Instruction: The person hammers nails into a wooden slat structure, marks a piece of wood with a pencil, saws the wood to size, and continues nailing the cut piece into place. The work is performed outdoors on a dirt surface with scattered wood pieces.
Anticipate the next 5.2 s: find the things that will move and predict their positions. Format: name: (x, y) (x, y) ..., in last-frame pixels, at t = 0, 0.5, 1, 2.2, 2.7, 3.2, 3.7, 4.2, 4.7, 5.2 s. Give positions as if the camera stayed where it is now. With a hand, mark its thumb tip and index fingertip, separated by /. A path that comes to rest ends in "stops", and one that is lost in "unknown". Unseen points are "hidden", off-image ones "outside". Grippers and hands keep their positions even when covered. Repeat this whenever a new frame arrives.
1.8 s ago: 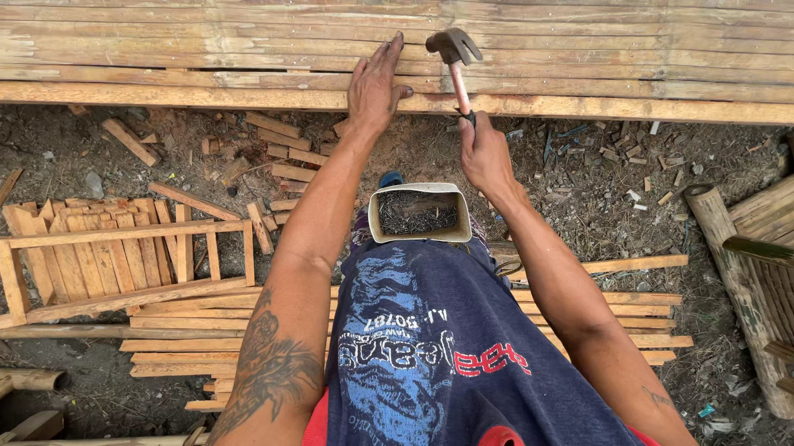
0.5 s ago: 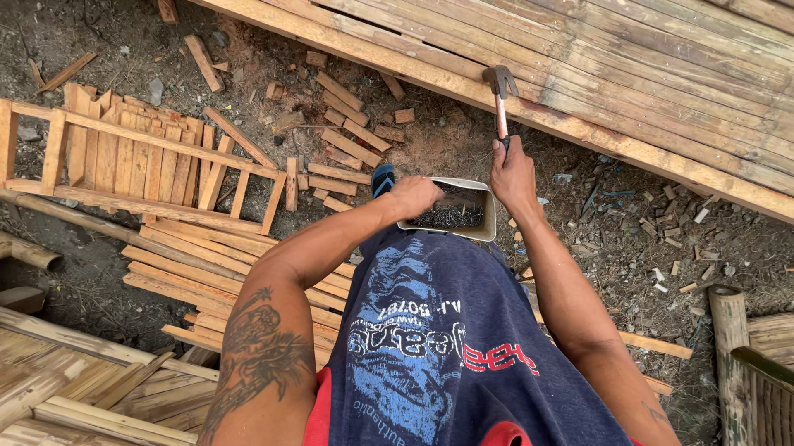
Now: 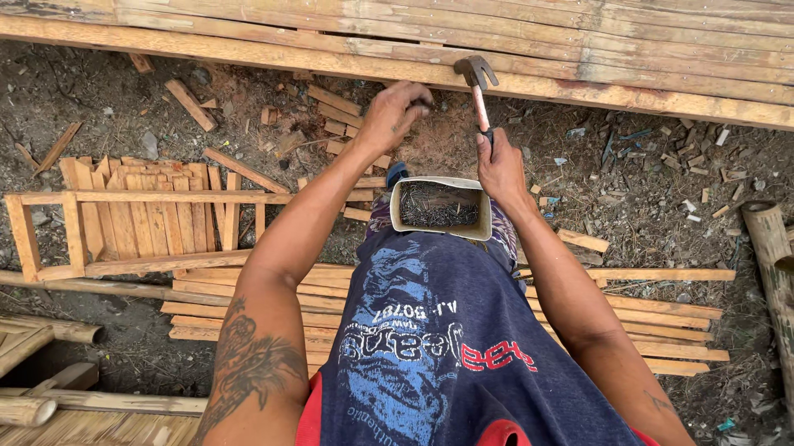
claw hammer: (479, 99) (461, 82) (470, 96) (455, 72) (463, 55) (413, 87) (345, 59) (341, 60) (338, 63) (327, 57)
left hand: (426, 113)/(427, 105) (428, 54)/(424, 46) (410, 52)/(400, 7) (406, 50)/outside (407, 54)/(389, 2) (361, 184)/(360, 187) (328, 176)/(325, 175) (321, 169)/(317, 172) (303, 88)/(310, 82) (299, 30)/(299, 26)
right hand: (478, 132)/(488, 139) (463, 120)/(473, 122) (475, 122)/(486, 123) (470, 104)/(471, 106) (454, 95)/(456, 96) (411, 118)/(417, 131) (350, 95)/(361, 107) (347, 93)/(356, 102) (343, 95)/(356, 106) (328, 90)/(340, 99)

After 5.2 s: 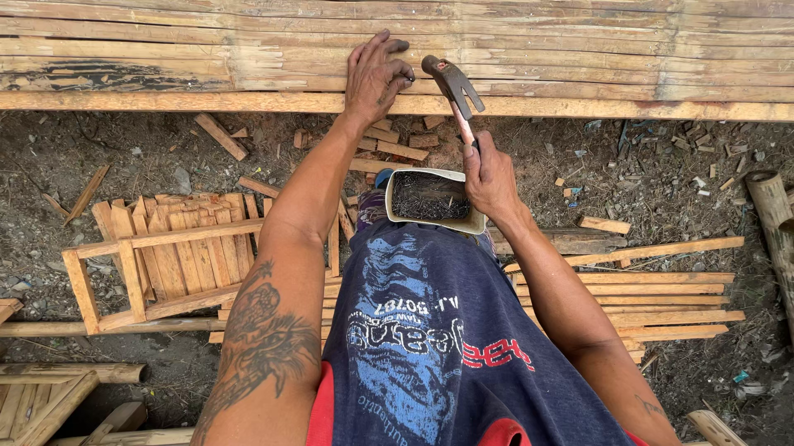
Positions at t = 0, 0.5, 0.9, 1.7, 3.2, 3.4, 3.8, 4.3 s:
claw hammer: (460, 114) (441, 110) (445, 83) outside outside (704, 52) (658, 111) (735, 184)
left hand: (408, 83)/(409, 80) (384, 65)/(403, 37) (377, 72)/(397, 31) outside (627, 13)/outside (545, 77)/(559, 55) (530, 125)/(539, 111) (562, 207)/(555, 205)
right hand: (464, 144)/(469, 148) (456, 138)/(461, 143) (458, 123)/(462, 131) (533, 23)/(538, 23) outside/(718, 6) (676, 54)/(669, 75) (627, 130)/(625, 145) (712, 200)/(712, 199)

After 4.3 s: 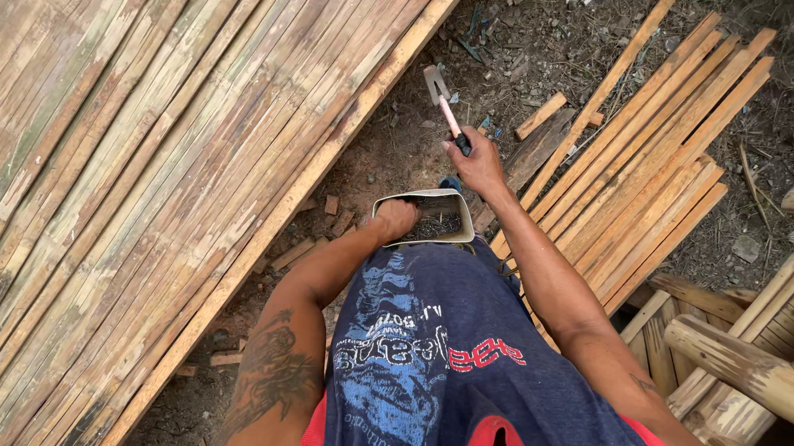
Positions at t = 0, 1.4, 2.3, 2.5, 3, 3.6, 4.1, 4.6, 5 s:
claw hammer: (448, 111) outside outside outside outside outside outside outside outside
left hand: (413, 213)/(412, 214) outside outside outside outside outside outside (551, 53)/(543, 63) (552, 58)/(544, 68)
right hand: (446, 141)/(452, 135) outside outside outside outside outside outside outside outside

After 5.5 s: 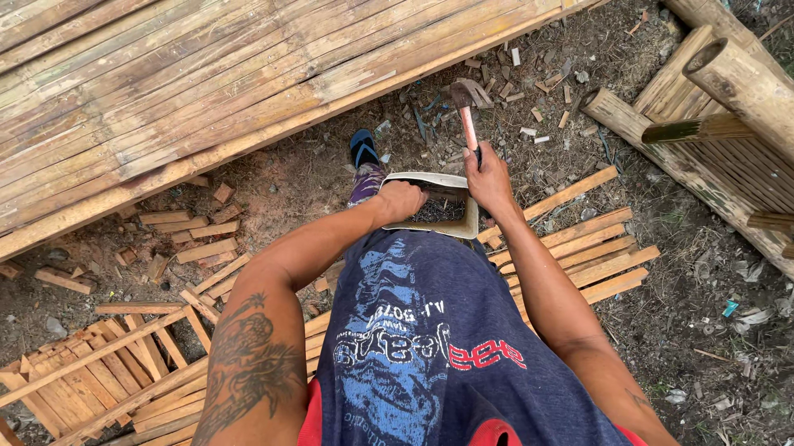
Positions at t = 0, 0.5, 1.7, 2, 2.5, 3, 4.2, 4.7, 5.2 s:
claw hammer: (468, 121) (460, 82) (442, 52) (420, 78) (358, 95) (305, 115) (303, 123) (302, 104) (272, 133)
left hand: (421, 199)/(418, 202) (406, 51)/(409, 45) (409, 172)/(420, 172) (400, 205)/(394, 208) (339, 212)/(350, 208) (274, 88)/(272, 84) (264, 102)/(261, 72) (278, 118)/(290, 111) (298, 225)/(296, 228)
right hand: (465, 150)/(472, 154) (464, 121)/(467, 117) (449, 90)/(456, 91) (431, 109)/(442, 113) (364, 129)/(375, 131) (317, 147)/(329, 147) (311, 158)/(324, 163) (315, 148)/(329, 155) (283, 160)/(297, 162)

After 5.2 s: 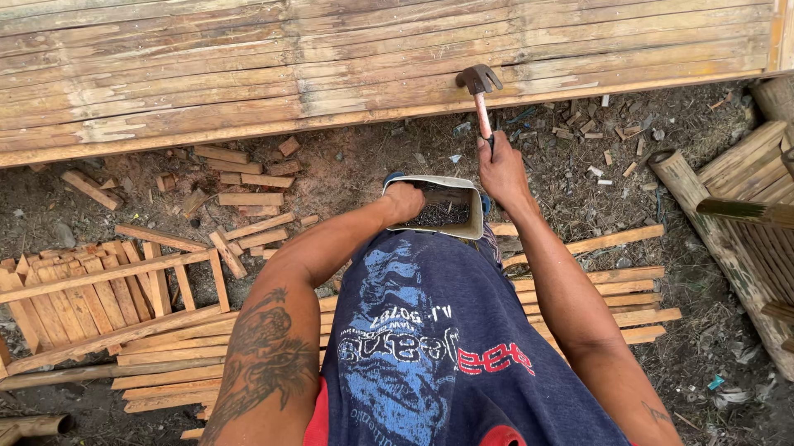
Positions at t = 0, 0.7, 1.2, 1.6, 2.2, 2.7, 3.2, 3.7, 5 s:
claw hammer: (481, 109) (415, 102) (452, 92) (445, 114) (462, 80) (441, 124) (395, 132) (276, 146) (195, 149)
small metal nail: hidden (366, 74) (404, 95) (404, 98) hidden hidden hidden hidden hidden
left hand: (417, 202)/(411, 205) (369, 80)/(369, 73) (403, 100)/(400, 95) (389, 96)/(398, 75) (372, 108)/(371, 65) (433, 218)/(431, 219) (392, 237)/(391, 235) (193, 160)/(188, 147) (147, 144)/(131, 128)
right hand: (485, 139)/(491, 143) (437, 130)/(444, 135) (449, 133)/(453, 131) (445, 147)/(449, 136) (456, 130)/(464, 129) (452, 144)/(463, 135) (408, 159)/(418, 159) (289, 176)/(300, 174) (210, 182)/(222, 182)

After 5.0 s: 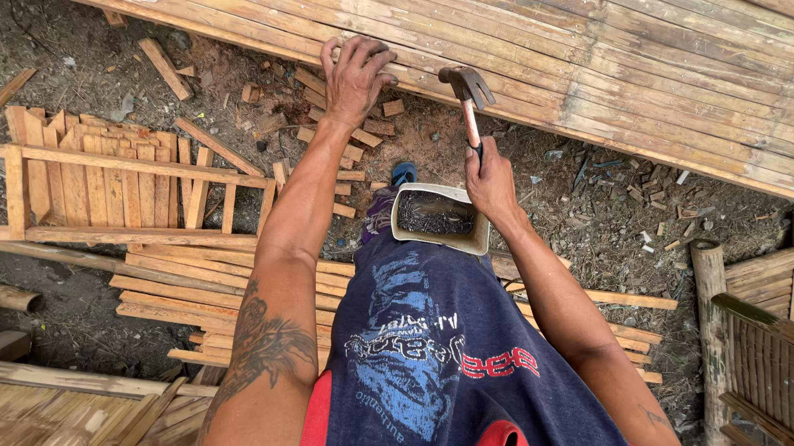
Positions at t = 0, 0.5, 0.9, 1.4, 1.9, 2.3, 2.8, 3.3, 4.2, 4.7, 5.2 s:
claw hammer: (469, 115) (458, 135) (440, 102) (485, 147) (476, 140) (520, 184) (578, 194) (603, 182) (585, 134) (543, 141) (419, 129)
small metal nail: hidden hidden hidden hidden hidden hidden (509, 209) (543, 120) hidden hidden hidden
left hand: (391, 82)/(395, 63) (397, 86)/(395, 71) (392, 80)/(393, 68) (395, 77)/(393, 68) (412, 207)/(419, 207) (437, 228)/(433, 226) (509, 217)/(510, 208) (542, 118)/(545, 116) (495, 211)/(500, 215) (460, 230)/(452, 232) (389, 199)/(388, 194)
right hand: (469, 153)/(474, 157) (460, 141)/(462, 120) (444, 139)/(453, 142) (448, 124)/(457, 124) (468, 168)/(474, 172) (511, 209)/(514, 209) (565, 217)/(566, 222) (590, 202)/(593, 198) (579, 173)/(583, 178) (541, 177)/(546, 179) (423, 160)/(430, 160)

